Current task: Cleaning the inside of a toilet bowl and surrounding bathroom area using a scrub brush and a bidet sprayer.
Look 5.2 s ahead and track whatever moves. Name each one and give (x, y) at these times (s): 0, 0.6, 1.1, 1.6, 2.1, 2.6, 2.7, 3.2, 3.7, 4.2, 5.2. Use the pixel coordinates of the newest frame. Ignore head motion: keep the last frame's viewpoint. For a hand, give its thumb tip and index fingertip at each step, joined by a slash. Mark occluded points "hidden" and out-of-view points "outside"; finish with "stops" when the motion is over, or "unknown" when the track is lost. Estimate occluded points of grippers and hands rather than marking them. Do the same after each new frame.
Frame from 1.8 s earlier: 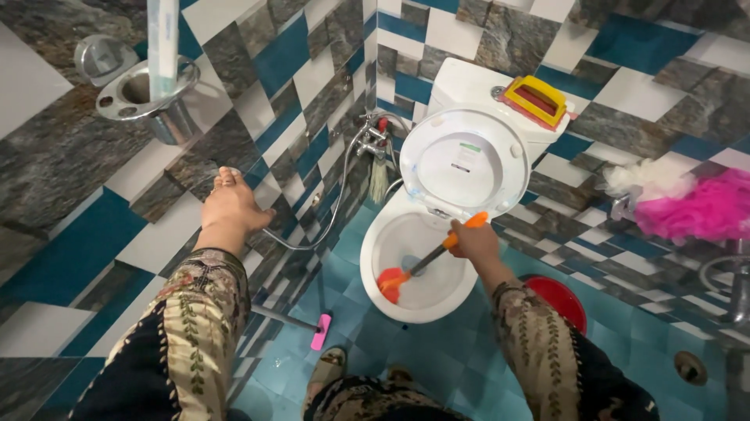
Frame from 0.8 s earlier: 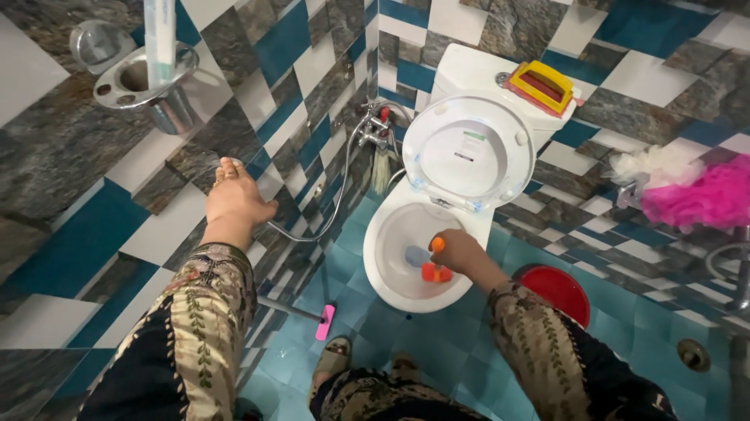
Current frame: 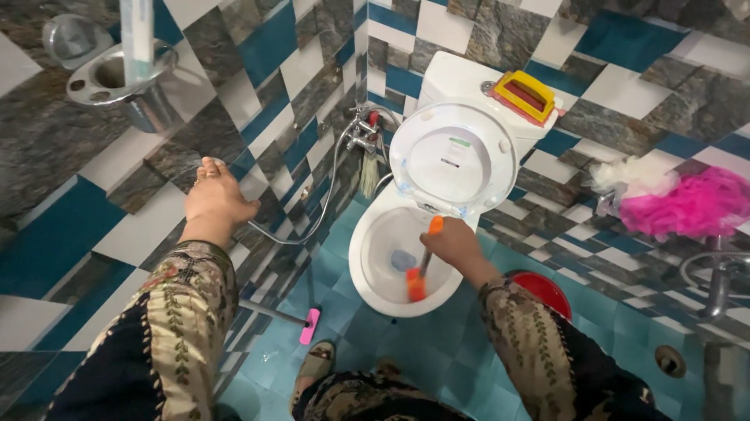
orange toilet brush: (424, 262) (444, 252) (413, 254) (446, 238) (420, 256) (440, 253) (423, 257) (448, 249) (441, 247) (435, 251) (433, 214)
right hand: (425, 238)/(433, 241) (443, 231)/(452, 233) (433, 225)/(438, 234) (445, 237)/(449, 237) (435, 226)/(441, 231) (437, 237)/(446, 241) (428, 232)/(436, 238) (453, 228)/(457, 231) (442, 248)/(443, 242) (435, 253)/(433, 249) (446, 212)/(460, 211)

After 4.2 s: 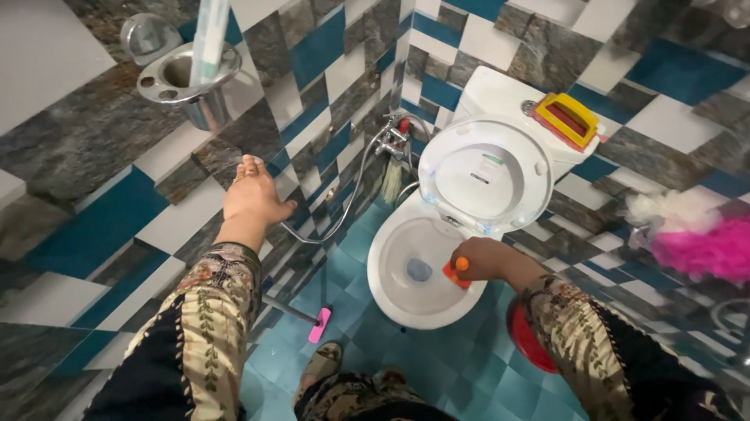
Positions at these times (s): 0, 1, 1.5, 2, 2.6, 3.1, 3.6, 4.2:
orange toilet brush: (459, 270) (459, 231) (433, 256) (454, 217) (425, 226) (426, 248) (445, 220) (461, 262)
right hand: (460, 273)/(457, 268) (472, 231)/(486, 231) (433, 224)/(433, 227) (473, 219)/(483, 212) (439, 203)/(445, 200) (443, 215)/(442, 213) (475, 203)/(473, 209) (458, 232)/(466, 239)

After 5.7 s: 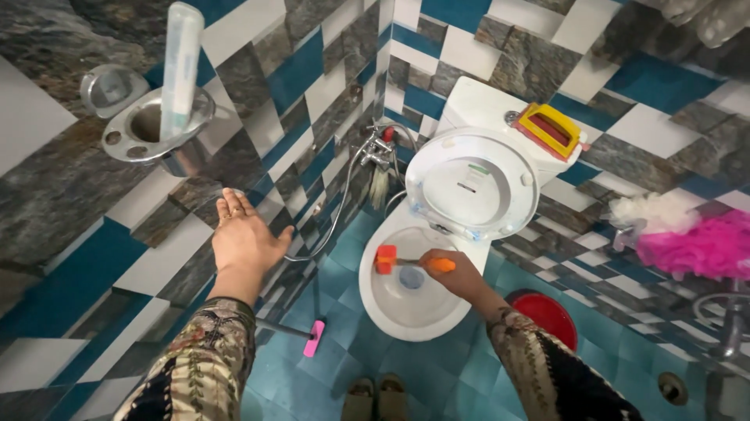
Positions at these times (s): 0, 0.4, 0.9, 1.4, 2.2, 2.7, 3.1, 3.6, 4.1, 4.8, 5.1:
orange toilet brush: (411, 262) (447, 258) (419, 274) (447, 245) (437, 243) (428, 282) (421, 258) (436, 280) (416, 269) (397, 269) (406, 276)
right hand: (424, 269)/(420, 265) (439, 257)/(440, 254) (435, 250)/(436, 249) (460, 263)/(473, 249) (474, 230)/(472, 235) (421, 258)/(430, 258) (456, 229)/(451, 233) (426, 260)/(438, 256) (449, 233)/(445, 237) (406, 253)/(406, 256) (410, 265)/(409, 264)

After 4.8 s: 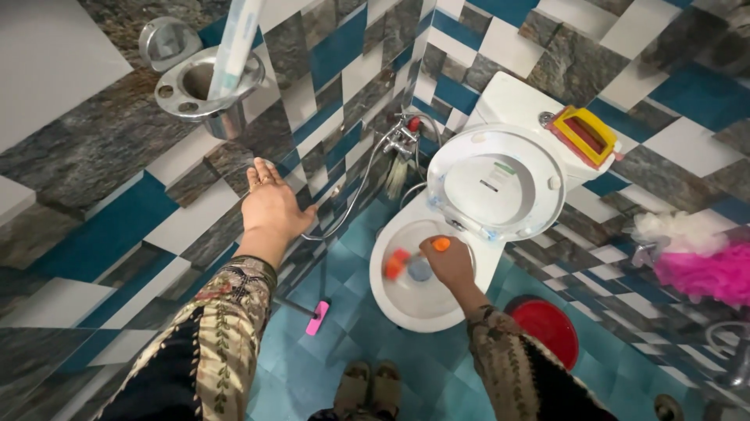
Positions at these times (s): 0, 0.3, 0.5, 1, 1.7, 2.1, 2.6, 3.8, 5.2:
orange toilet brush: (416, 255) (423, 263) (426, 261) (417, 260) (428, 261) (438, 262) (438, 263) (494, 274) (456, 267)
right hand: (427, 240)/(426, 244) (428, 253)/(426, 253) (443, 242)/(440, 250) (427, 239)/(427, 244) (431, 249)/(435, 257) (457, 247)/(452, 251) (445, 252)/(450, 256) (519, 248)/(516, 261) (514, 290)/(499, 274)

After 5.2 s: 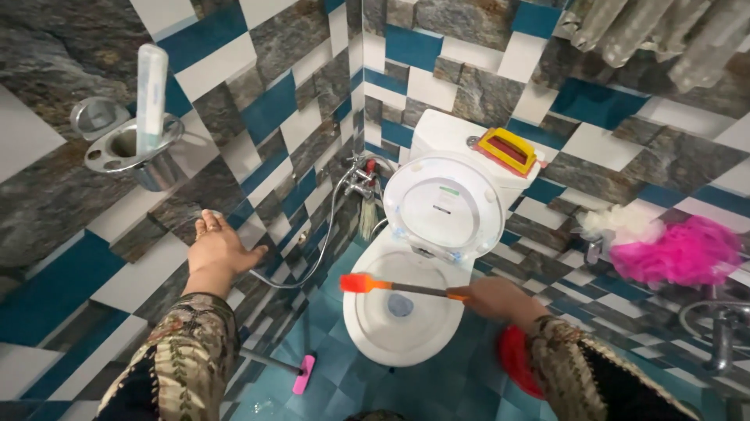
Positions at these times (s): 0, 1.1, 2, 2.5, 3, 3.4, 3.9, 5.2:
orange toilet brush: (412, 289) (424, 264) (417, 261) (419, 260) (429, 295) (424, 273) (420, 270) (448, 271)
left hand: (265, 249)/(212, 210) (268, 252)/(216, 213) (268, 251)/(216, 212) (268, 252)/(216, 212) (267, 251)/(215, 213) (269, 253)/(217, 214) (267, 250)/(215, 213) (271, 247)/(240, 242)
right hand: (467, 301)/(453, 289) (470, 283)/(462, 269) (453, 280)/(452, 274) (457, 276)/(455, 273) (468, 296)/(467, 296) (453, 283)/(456, 283) (445, 279)/(456, 283) (484, 282)/(492, 290)

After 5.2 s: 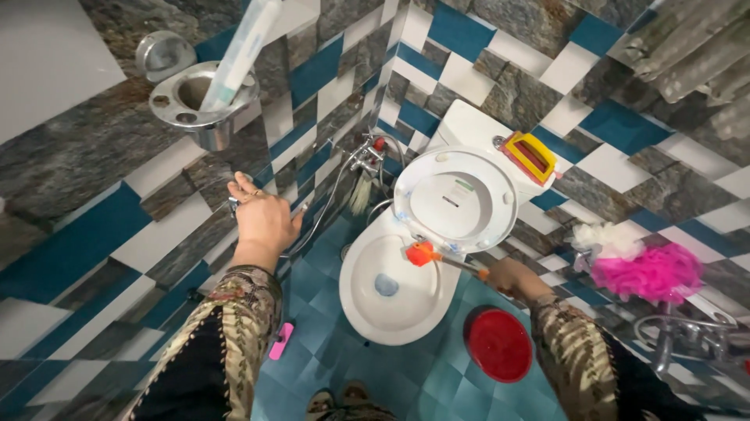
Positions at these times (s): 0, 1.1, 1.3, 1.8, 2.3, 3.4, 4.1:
orange toilet brush: (457, 264) (450, 281) (439, 280) (422, 283) (423, 289) (420, 282) (411, 286)
left hand: (301, 220)/(267, 210) (307, 221)/(274, 211) (308, 215)/(268, 202) (313, 214)/(276, 207) (313, 214)/(277, 214) (302, 210)/(273, 196) (303, 214)/(271, 201)
right hand: (491, 280)/(497, 288) (475, 298)/(473, 298) (460, 283)/(454, 277) (434, 287)/(438, 301) (436, 300)/(435, 302) (435, 283)/(436, 294) (423, 291)/(424, 295)

